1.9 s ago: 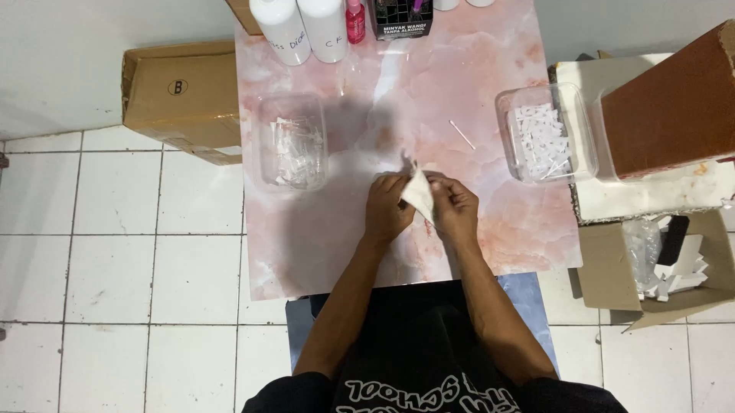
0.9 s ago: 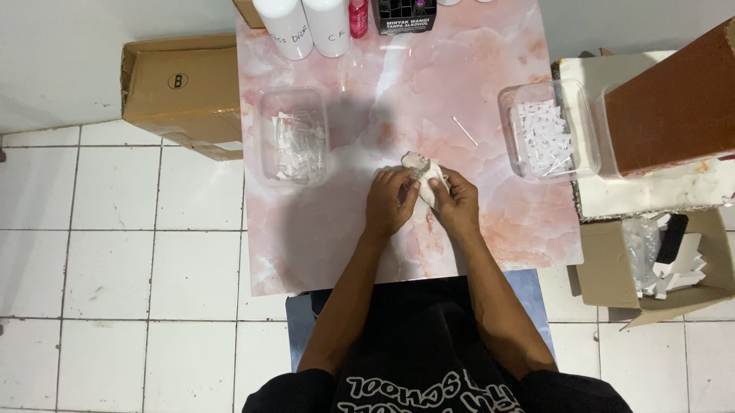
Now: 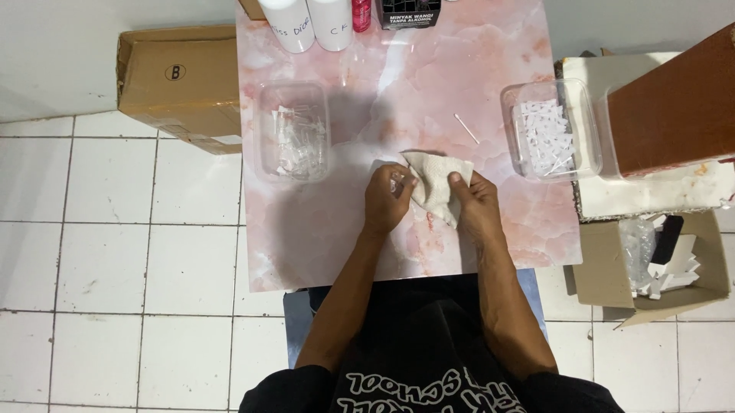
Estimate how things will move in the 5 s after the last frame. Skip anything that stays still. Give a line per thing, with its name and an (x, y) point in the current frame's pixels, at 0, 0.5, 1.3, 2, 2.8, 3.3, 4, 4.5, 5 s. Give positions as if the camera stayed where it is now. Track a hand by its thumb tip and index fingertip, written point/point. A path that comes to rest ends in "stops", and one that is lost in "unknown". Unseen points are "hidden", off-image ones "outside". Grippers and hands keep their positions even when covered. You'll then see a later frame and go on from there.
white wiping cloth: (438, 184) (428, 177) (408, 171) (419, 180) (578, 232) (431, 179) stops
left hand: (418, 179)/(402, 178) (414, 185)/(404, 181) (414, 185)/(406, 175) (414, 182)/(411, 169) (415, 181)/(410, 171) (413, 183)/(420, 169) (421, 178)/(427, 172) (418, 178)/(422, 171) (418, 177)/(423, 160)
right hand: (455, 170)/(447, 173) (441, 154)/(446, 139) (424, 166)/(412, 170) (420, 176)/(418, 170) (555, 218)/(563, 225) (455, 171)/(434, 167) (433, 165)/(435, 164) (435, 166)/(435, 163) (430, 156)/(431, 163)

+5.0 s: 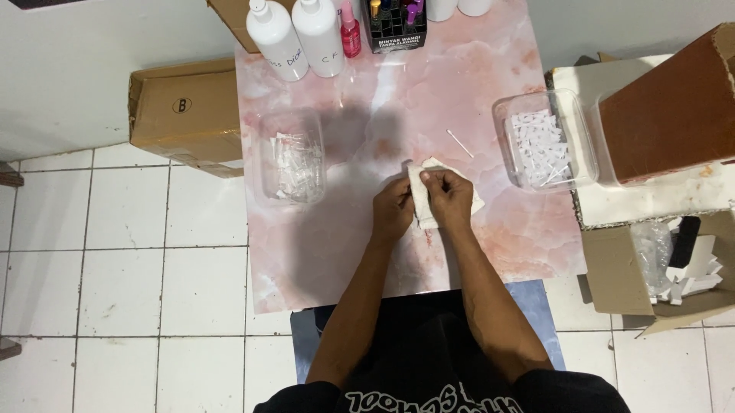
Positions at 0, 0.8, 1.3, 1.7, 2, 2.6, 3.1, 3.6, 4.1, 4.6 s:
left hand: (413, 192)/(416, 176) (408, 189)/(407, 177) (406, 185)/(408, 175) (410, 192)/(413, 194) (407, 193)/(417, 182) (407, 190)/(409, 170) (412, 190)/(410, 175) (411, 187)/(407, 176) (406, 181)/(407, 171) (413, 189)/(415, 176)
right hand: (423, 171)/(424, 178) (414, 194)/(417, 179) (414, 191)/(415, 189) (413, 190)/(419, 178) (420, 184)/(422, 183) (416, 191)/(421, 194) (437, 179)/(437, 178) (419, 189)/(425, 174) (413, 185)/(414, 183) (422, 184)/(425, 177)

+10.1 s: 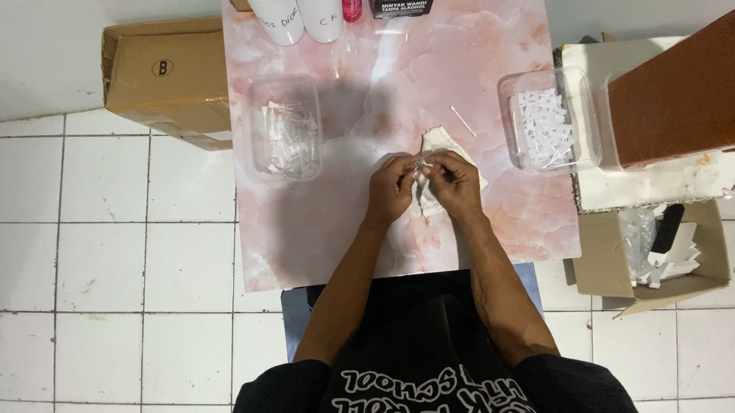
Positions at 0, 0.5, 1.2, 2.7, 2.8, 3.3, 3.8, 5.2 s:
white wiping cloth: (436, 168) (432, 175) (424, 177) (438, 158) (436, 158) (437, 163) stops
small clear vial: (420, 165) (415, 168) hidden hidden hidden (419, 163) (419, 157) (407, 155)
left hand: (418, 169)/(418, 158) (414, 168)/(413, 154) (406, 174)/(415, 159) (418, 166)/(416, 151) (421, 171)/(415, 155) (423, 161)/(419, 150) (416, 155)/(417, 157) (420, 162)/(412, 143)
right hand: (417, 168)/(422, 160) (439, 163)/(441, 150) (422, 161)/(428, 163) (425, 167)/(426, 153) (425, 169)/(424, 155) (424, 168)/(427, 153) (434, 159)/(433, 152) (433, 158)/(445, 151)

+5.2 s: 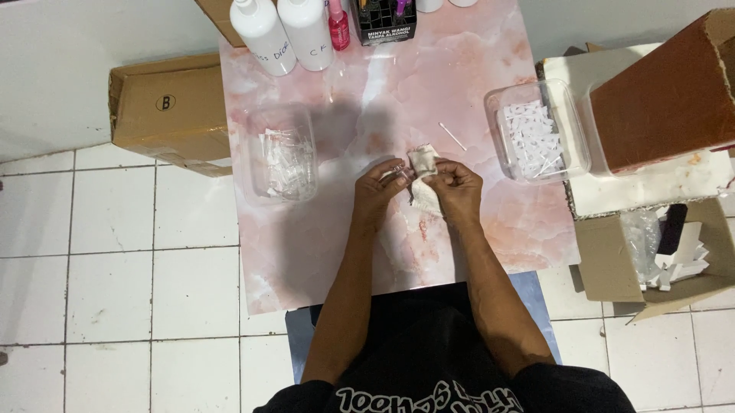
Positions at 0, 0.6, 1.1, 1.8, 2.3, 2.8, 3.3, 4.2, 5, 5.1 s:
small clear vial: (397, 172) (405, 178) (413, 177) (408, 178) (410, 176) (405, 177) (405, 178) (404, 180) (398, 172) (398, 175)
left hand: (409, 178)/(401, 161) (406, 181)/(402, 166) (417, 187)/(411, 168) (413, 179)/(408, 170) (408, 181)/(408, 173) (405, 176)/(406, 177) (407, 181)/(407, 176) (400, 172)/(403, 177) (398, 173)/(400, 163) (398, 174)/(401, 163)
right hand: (422, 174)/(434, 167) (407, 184)/(412, 175) (416, 177)/(418, 169) (437, 168)/(434, 163) (419, 174)/(419, 162) (402, 191)/(405, 175) (405, 174)/(406, 177) (403, 192)/(409, 175) (421, 175)/(419, 169) (430, 168)/(428, 162)

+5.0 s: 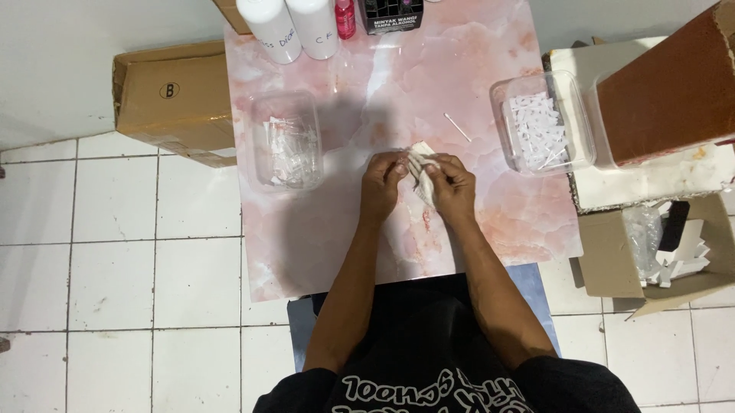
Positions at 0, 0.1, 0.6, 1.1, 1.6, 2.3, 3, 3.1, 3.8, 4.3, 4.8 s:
white wiping cloth: (423, 173) (427, 175) (422, 179) (418, 175) (420, 176) (418, 183) (416, 188) (414, 187) stops
left hand: (402, 163)/(404, 154) (402, 165)/(406, 153) (413, 176)/(407, 158) (408, 182)/(411, 164) (408, 174)/(413, 158) (413, 170)/(408, 161) (412, 170)/(407, 160) (413, 172)/(407, 159) (416, 174)/(414, 167) (408, 173)/(412, 162) (414, 174)/(413, 157)
right hand: (426, 165)/(424, 160) (435, 159)/(433, 153) (433, 169)/(430, 154) (419, 162)/(420, 163) (422, 162)/(420, 159) (412, 183)/(420, 166) (410, 182)/(419, 170) (409, 185)/(421, 171) (416, 185)/(419, 173) (411, 184)/(424, 174) (416, 172)/(419, 165)

